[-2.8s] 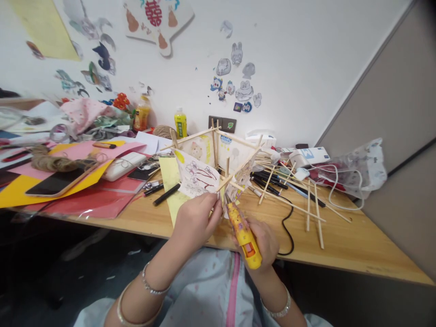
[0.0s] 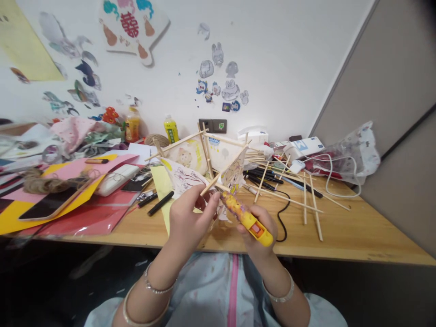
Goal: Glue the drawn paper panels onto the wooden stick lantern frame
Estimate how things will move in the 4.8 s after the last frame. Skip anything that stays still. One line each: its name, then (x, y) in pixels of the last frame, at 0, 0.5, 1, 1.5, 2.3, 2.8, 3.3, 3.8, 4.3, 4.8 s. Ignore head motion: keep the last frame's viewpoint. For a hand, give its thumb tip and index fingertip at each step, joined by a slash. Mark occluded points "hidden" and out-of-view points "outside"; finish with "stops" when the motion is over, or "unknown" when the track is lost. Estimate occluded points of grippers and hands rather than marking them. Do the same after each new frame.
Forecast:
yellow hot glue gun: (249, 220) (247, 218) (247, 219) (247, 225) (244, 232) (255, 214) (253, 190) (246, 192) (242, 198) (235, 212)
left hand: (215, 193)/(215, 195) (211, 191)/(211, 192) (212, 190)/(210, 190) (214, 189)/(203, 174) (212, 188)/(210, 175) (216, 184)/(211, 179) (215, 184)/(210, 180) (212, 182)/(207, 179) (209, 182)/(204, 179) (194, 185)/(189, 177)
right hand: (238, 226)/(242, 215) (239, 226)/(242, 217) (241, 228)/(244, 220) (242, 232)/(246, 224) (240, 237)/(246, 232) (251, 223)/(248, 214) (252, 195)/(246, 197) (246, 195)/(239, 197) (239, 202)/(238, 202) (230, 218)/(236, 217)

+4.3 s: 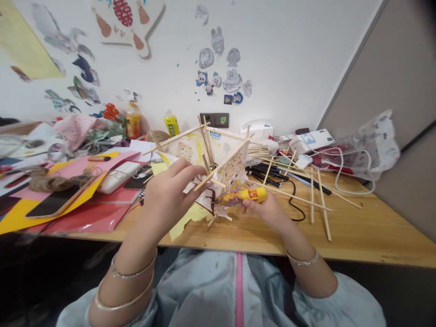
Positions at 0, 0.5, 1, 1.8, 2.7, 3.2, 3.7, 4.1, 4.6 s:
yellow hot glue gun: (244, 196) (235, 211) (229, 215) (230, 221) (229, 223) (229, 225) (234, 235) (230, 223) (232, 223)
left hand: (208, 181)/(203, 177) (192, 184)/(187, 176) (201, 212)/(199, 213) (200, 214)/(201, 213) (199, 214)/(200, 215) (204, 211)/(204, 213) (201, 209)/(200, 216) (205, 210)/(199, 218) (182, 204)/(173, 202)
right hand: (241, 201)/(240, 200) (231, 217)/(238, 216) (222, 223)/(230, 217) (225, 223)/(233, 221) (224, 225)/(234, 225) (223, 231)/(236, 227) (228, 239)/(237, 230) (226, 227)/(235, 223) (227, 227)/(236, 225)

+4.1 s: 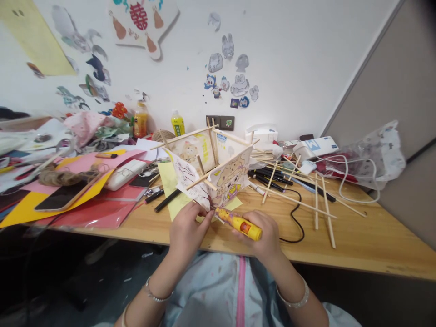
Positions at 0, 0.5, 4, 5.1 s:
wooden stick lantern frame with paper panels: (210, 169) (210, 169) hidden (221, 120)
yellow hot glue gun: (240, 224) (241, 225) (271, 216) (271, 216)
left hand: (210, 211)/(205, 219) (190, 203)/(181, 202) unknown
right hand: (233, 229)/(241, 225) (234, 229)/(241, 227) (262, 145)/(271, 111) (255, 86)/(253, 108)

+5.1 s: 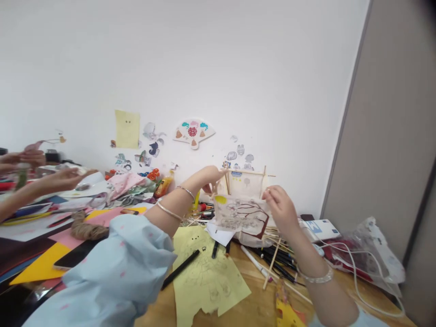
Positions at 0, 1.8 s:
wooden stick lantern frame with paper panels: (241, 202) (227, 244)
right hand: (267, 192)/(265, 202) (268, 282)/(259, 291)

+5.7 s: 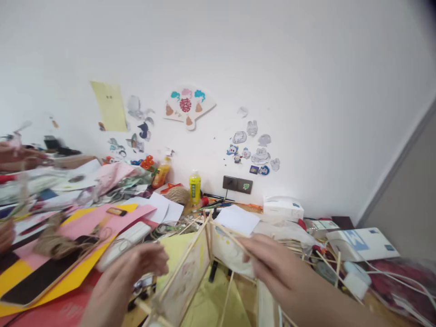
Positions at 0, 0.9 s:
thin wooden stick: (247, 254) (230, 264)
left hand: (147, 249)/(162, 248) (185, 244)/(187, 240)
right hand: (255, 260)/(234, 255) (295, 297)/(285, 292)

